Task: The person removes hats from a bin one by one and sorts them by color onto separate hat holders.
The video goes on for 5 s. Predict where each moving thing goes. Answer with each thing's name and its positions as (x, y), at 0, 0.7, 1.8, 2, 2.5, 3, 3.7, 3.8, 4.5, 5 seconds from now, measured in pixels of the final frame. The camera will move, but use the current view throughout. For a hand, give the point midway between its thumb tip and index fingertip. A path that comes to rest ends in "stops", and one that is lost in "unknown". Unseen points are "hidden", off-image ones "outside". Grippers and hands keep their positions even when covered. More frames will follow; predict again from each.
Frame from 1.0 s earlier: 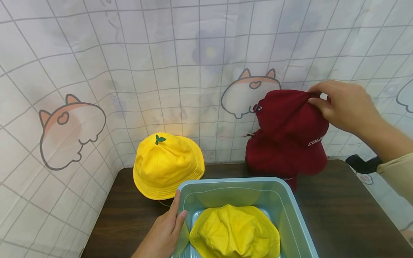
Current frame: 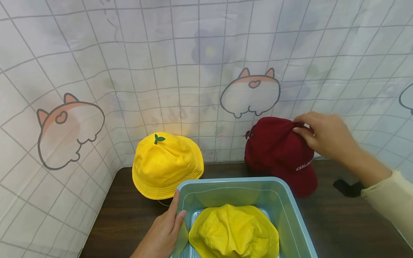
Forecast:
dark red baseball cap: (282, 149) (278, 150) (280, 151) (280, 151) (280, 151) (281, 151) (275, 152) stops
right hand: (291, 127) (286, 141) (327, 128) (332, 137) (311, 164) (297, 179) (291, 182) (289, 182) (288, 182) (304, 166)

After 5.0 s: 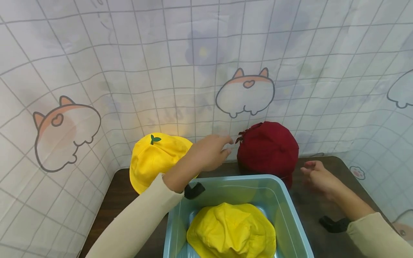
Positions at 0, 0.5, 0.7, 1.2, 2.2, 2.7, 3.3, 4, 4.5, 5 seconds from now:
plain yellow bucket hat: (231, 231) (231, 231) (231, 231) (231, 231) (231, 231) (229, 230) (229, 231) (228, 229) (230, 215) (216, 176)
left hand: (230, 147) (200, 171) (190, 179) (180, 191) (183, 193) (183, 194) (183, 194) (181, 195) stops
right hand: (299, 164) (290, 147) (279, 150) (235, 178) (217, 239) (223, 241) (224, 232) (230, 224) (232, 197) (216, 149)

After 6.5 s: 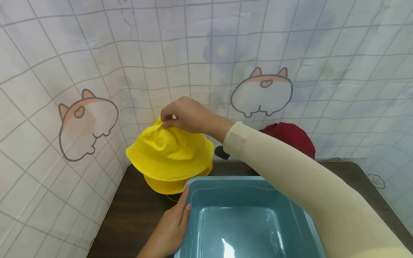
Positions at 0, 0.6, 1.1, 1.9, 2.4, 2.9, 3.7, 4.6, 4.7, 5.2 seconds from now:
left hand: (191, 190) (191, 190) (191, 189) (183, 178) (146, 171) (143, 167) (146, 172) (141, 143) (143, 140) (147, 142)
right hand: (166, 127) (168, 115) (164, 125) (173, 119) (201, 126) (202, 143) (205, 150) (209, 161) stops

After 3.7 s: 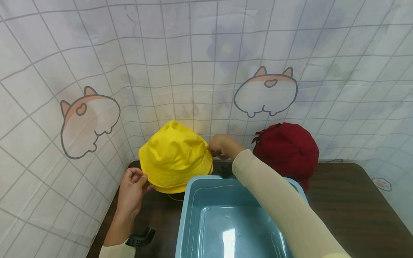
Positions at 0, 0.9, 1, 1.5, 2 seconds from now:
left hand: (148, 171) (143, 142) (145, 139) (149, 141) unknown
right hand: (207, 149) (212, 161) stops

